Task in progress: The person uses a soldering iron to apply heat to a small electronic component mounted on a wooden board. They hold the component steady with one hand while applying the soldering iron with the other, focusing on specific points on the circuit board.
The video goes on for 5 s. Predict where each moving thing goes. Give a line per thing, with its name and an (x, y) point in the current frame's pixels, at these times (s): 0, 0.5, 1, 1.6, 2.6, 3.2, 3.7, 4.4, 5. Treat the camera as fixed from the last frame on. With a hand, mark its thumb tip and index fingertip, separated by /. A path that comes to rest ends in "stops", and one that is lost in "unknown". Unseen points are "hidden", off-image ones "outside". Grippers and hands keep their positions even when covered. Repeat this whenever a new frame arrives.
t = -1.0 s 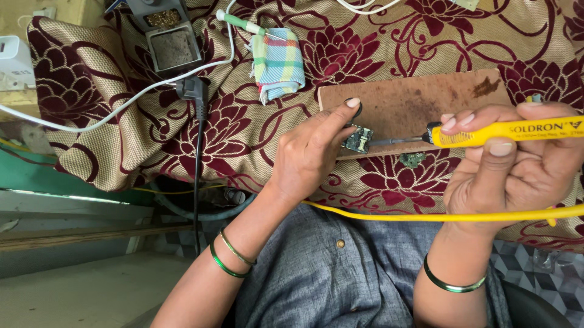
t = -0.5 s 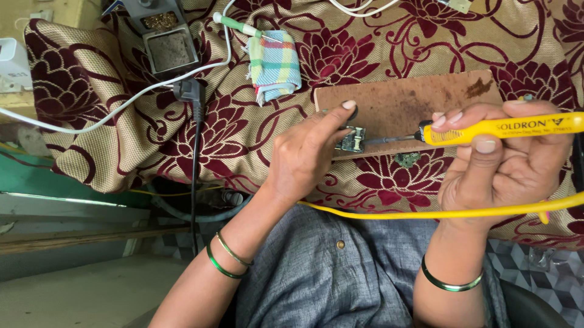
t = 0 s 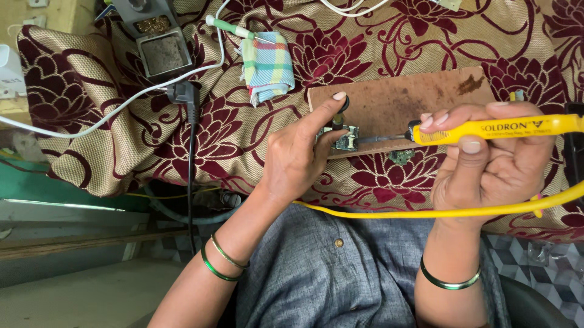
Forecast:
yellow soldering iron: (476, 131) (477, 132) (477, 133) (476, 135) (477, 140) (477, 140) (478, 138) (491, 129) (485, 125)
small black-capped screwdriver: (339, 111) (338, 111) (335, 110) (329, 111) (320, 114) (316, 120) (327, 117) (331, 116) (332, 116)
left hand: (342, 131)/(333, 98) (343, 132)/(332, 96) (342, 133)/(326, 95) (337, 131)/(318, 101) (330, 128)/(305, 102) (329, 128)/(307, 111) (335, 132)/(321, 107) stops
right hand: (470, 126)/(492, 118) (473, 127)/(494, 121) (473, 129)/(497, 121) (470, 131)/(491, 125) (475, 137)/(495, 129) (473, 136)/(492, 127) (477, 134)/(499, 122) (487, 125)/(508, 114) (485, 123)/(508, 112)

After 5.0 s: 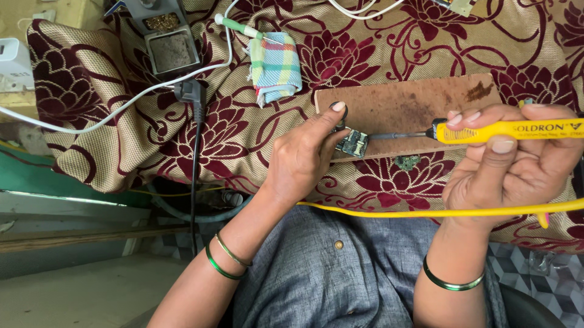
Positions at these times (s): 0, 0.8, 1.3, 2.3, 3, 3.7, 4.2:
yellow soldering iron: (498, 131) (489, 139) (497, 146) (491, 140) stops
right hand: (499, 129)/(523, 118) (492, 137)/(513, 125) (497, 144)/(520, 133) (495, 138)/(516, 126) stops

